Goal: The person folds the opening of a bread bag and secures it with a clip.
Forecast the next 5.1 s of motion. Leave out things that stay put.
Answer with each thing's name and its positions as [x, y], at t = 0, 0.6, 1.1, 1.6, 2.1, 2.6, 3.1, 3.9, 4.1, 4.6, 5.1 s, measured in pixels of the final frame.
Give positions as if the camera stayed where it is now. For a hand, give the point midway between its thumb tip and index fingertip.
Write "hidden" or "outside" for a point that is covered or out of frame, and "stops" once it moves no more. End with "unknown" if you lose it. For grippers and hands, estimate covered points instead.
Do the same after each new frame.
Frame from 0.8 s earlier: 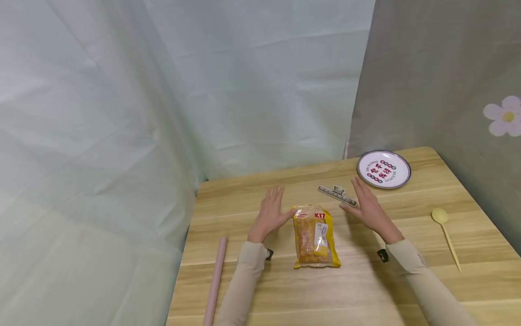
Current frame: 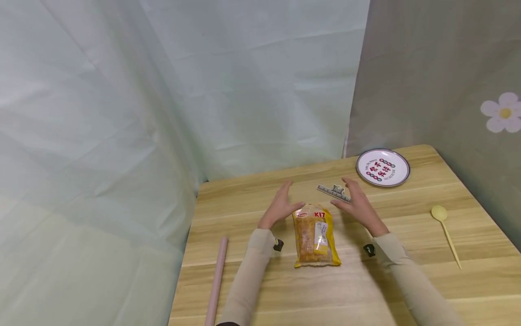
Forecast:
left hand: [290, 191] [299, 193] [307, 199] [307, 205] [308, 206] [308, 208] [306, 207] [304, 206] stops
right hand: [329, 190] [319, 196] [314, 204] [313, 209] stops

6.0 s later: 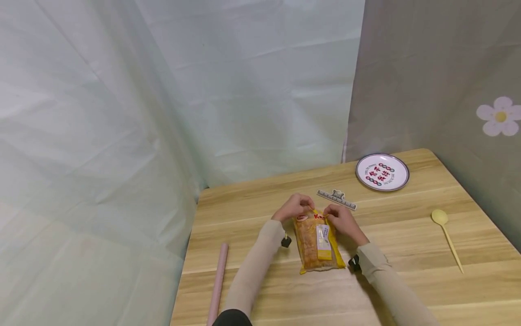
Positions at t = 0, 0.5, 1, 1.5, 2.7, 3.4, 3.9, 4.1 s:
right hand: [318, 217] [318, 219] [315, 218] [316, 215] [317, 219] [318, 206] [324, 189] [326, 191]

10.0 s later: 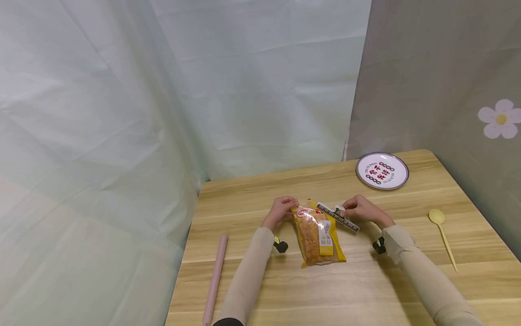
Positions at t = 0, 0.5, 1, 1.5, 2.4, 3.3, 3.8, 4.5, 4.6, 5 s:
wide metal clip: [338, 216] [336, 214] [333, 213] [328, 210] [323, 206] stops
right hand: [333, 215] [331, 213] [328, 211] [323, 208] [319, 205] stops

